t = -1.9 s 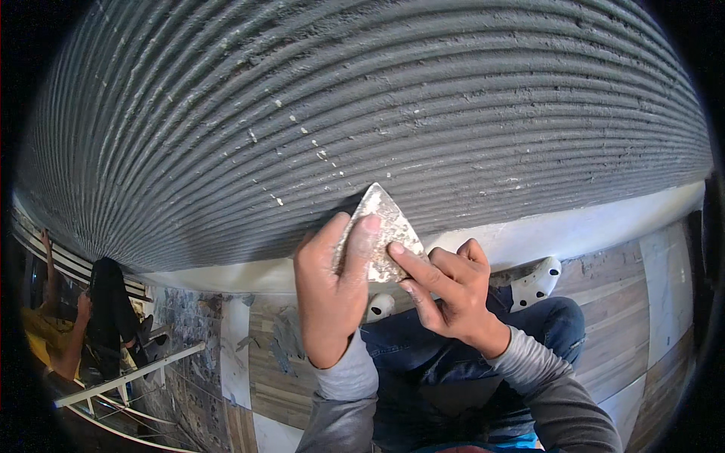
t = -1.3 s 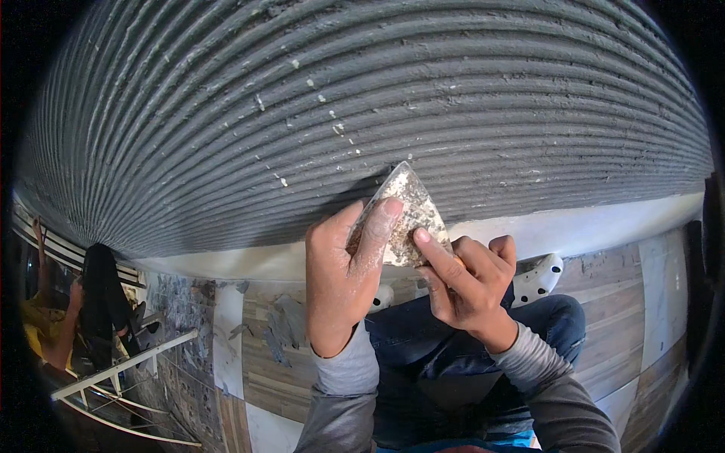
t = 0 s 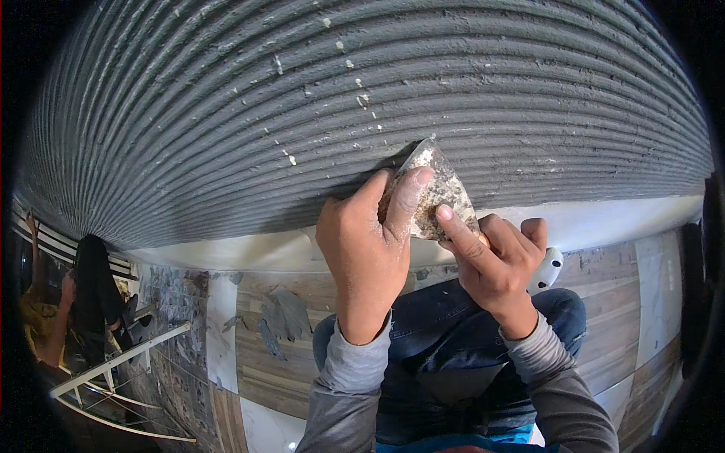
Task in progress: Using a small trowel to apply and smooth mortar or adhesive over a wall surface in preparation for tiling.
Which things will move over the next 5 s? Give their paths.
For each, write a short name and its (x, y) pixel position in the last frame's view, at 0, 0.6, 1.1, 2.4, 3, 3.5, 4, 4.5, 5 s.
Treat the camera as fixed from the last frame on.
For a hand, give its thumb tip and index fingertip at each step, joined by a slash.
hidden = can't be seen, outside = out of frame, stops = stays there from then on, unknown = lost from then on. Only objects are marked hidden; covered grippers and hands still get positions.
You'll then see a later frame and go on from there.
plaster-stained metal scraper trowel: (434, 202) (423, 207) (430, 198) (425, 204) (435, 200) (481, 213) (493, 204) (486, 191) (428, 207)
left hand: (421, 169)/(402, 191) (407, 175)/(383, 207) (416, 162)/(392, 191) (410, 170)/(397, 190) (413, 172)/(399, 198) (423, 164)/(412, 147) (421, 156)/(410, 152) (416, 147)/(409, 142) (370, 184)/(367, 196)
right hand: (458, 242)/(436, 207) (434, 254)/(424, 218) (441, 246)/(435, 207) (439, 249)/(427, 212) (439, 245)/(434, 211) (477, 229)/(477, 217) (490, 227)/(496, 202) (489, 223)/(497, 188) (457, 253)/(451, 211)

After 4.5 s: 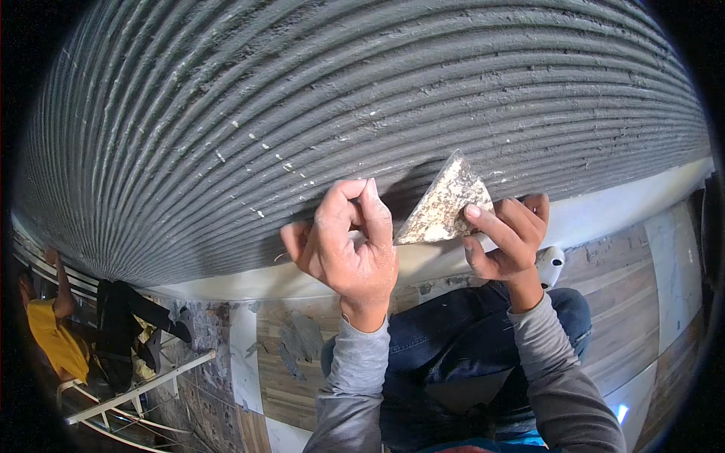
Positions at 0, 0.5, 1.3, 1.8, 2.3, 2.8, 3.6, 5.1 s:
plaster-stained metal scraper trowel: (452, 207) (394, 232) (390, 232) (392, 230) (389, 225) (383, 227) (388, 227) (387, 235)
left hand: (371, 181)/(359, 179) (323, 224)/(329, 231) (376, 222)/(368, 232) (374, 220)/(365, 229) (367, 209)/(360, 218) (365, 212)/(358, 219) (364, 206)/(365, 213) (362, 214)/(361, 216)
right hand: (463, 236)/(459, 204) (430, 270)/(410, 234) (413, 276)/(401, 236) (410, 277)/(398, 237) (406, 272)/(398, 229) (404, 278)/(394, 232) (405, 280)/(397, 233) (396, 289)/(393, 241)

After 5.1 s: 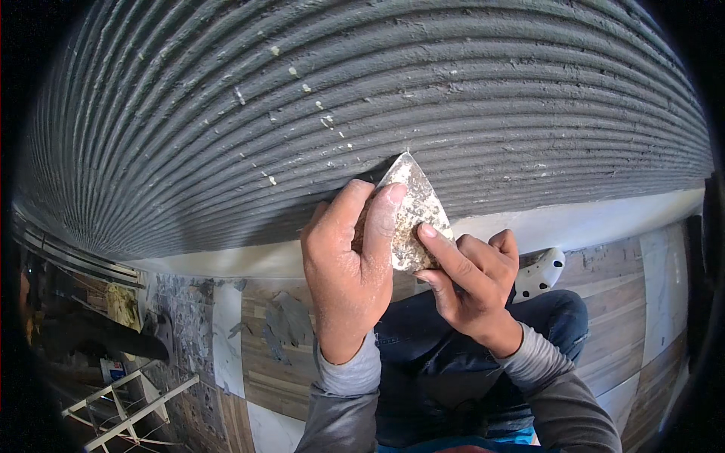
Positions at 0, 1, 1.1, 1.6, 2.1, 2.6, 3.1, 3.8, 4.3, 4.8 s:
plaster-stained metal scraper trowel: (412, 219) (466, 205) (456, 210) (423, 216) (426, 214) (414, 217) (430, 210) (421, 211) (430, 209) (397, 228)
left hand: (391, 192)/(386, 195) (433, 183)/(422, 194) (436, 186)/(427, 202) (401, 189)/(399, 196) (406, 191)/(402, 195) (391, 194)/(389, 194) (402, 183)/(403, 186) (398, 184)/(396, 191) (408, 184)/(402, 199) (376, 212)/(355, 247)
right hand: (411, 278)/(419, 226) (438, 259)/(455, 215) (439, 260)/(453, 218) (420, 272)/(426, 224) (424, 267)/(431, 221) (416, 271)/(420, 225) (427, 264)/(432, 218) (424, 265)/(427, 219) (431, 264)/(439, 212) (421, 274)/(421, 219)

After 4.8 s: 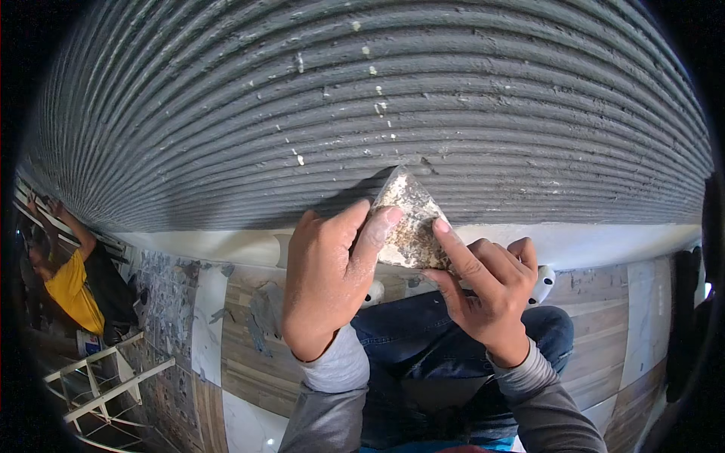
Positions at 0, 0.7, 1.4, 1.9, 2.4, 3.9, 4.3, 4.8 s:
plaster-stained metal scraper trowel: (411, 226) (428, 212) (433, 210) (408, 217) (414, 214) (416, 207) stops
left hand: (394, 207)/(366, 241) (410, 196)/(385, 229) (408, 200)/(390, 229) (384, 204)/(367, 236) (391, 201)/(363, 238) (394, 194)/(368, 232) (390, 190)/(373, 220) (393, 189)/(374, 222)
right hand: (426, 275)/(437, 220) (441, 259)/(447, 212) (469, 254)/(452, 208) (433, 271)/(432, 216) (434, 268)/(431, 218) (432, 257)/(428, 211) stops

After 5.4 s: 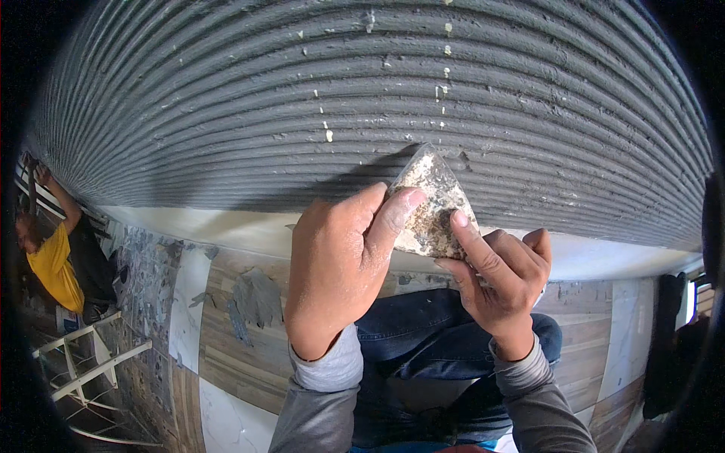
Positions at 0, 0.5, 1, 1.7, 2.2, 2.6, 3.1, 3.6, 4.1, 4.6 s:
plaster-stained metal scraper trowel: (432, 210) (429, 211) (430, 210) (429, 211) (427, 212) (431, 210) (432, 206) (430, 205) (416, 207) (412, 209)
left hand: (411, 192)/(375, 230) (411, 192)/(378, 228) (412, 193)/(378, 229) (411, 193)/(376, 232) (409, 195)/(371, 234) (413, 191)/(375, 233) (414, 185)/(379, 223) (408, 183)/(379, 215) (393, 184)/(384, 206) (390, 185)/(381, 213)
right hand: (437, 264)/(450, 213) (434, 268)/(450, 214) (437, 264)/(452, 213) (436, 265)/(448, 213) (431, 267)/(446, 215) (433, 266)/(449, 213) (434, 259)/(448, 208) (431, 252)/(444, 206) (427, 264)/(439, 208) (425, 273)/(435, 214)

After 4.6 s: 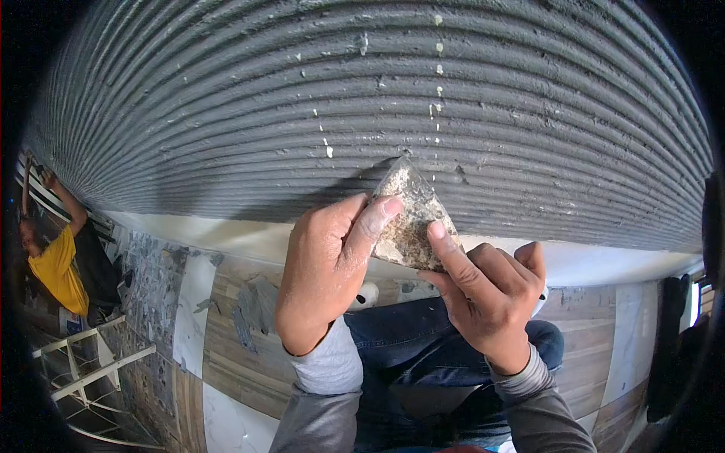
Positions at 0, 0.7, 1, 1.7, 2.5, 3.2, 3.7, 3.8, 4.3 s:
plaster-stained metal scraper trowel: (412, 220) (417, 221) (418, 212) (415, 215) (451, 207) (397, 202) (422, 204) (391, 196) (395, 211)
left hand: (390, 197)/(382, 223) (395, 196)/(386, 222) (393, 187)/(384, 218) (384, 209)/(382, 204) (418, 203)/(418, 192) (370, 189)/(380, 190) (395, 183)/(389, 217) (358, 177)/(366, 210) (366, 191)/(356, 211)
right hand: (425, 281)/(434, 224) (433, 282)/(441, 220) (430, 274)/(429, 214) (465, 273)/(440, 209) (477, 265)/(456, 203) (436, 256)/(404, 206) (448, 258)/(427, 200) (426, 250)/(396, 193) (413, 262)/(393, 212)

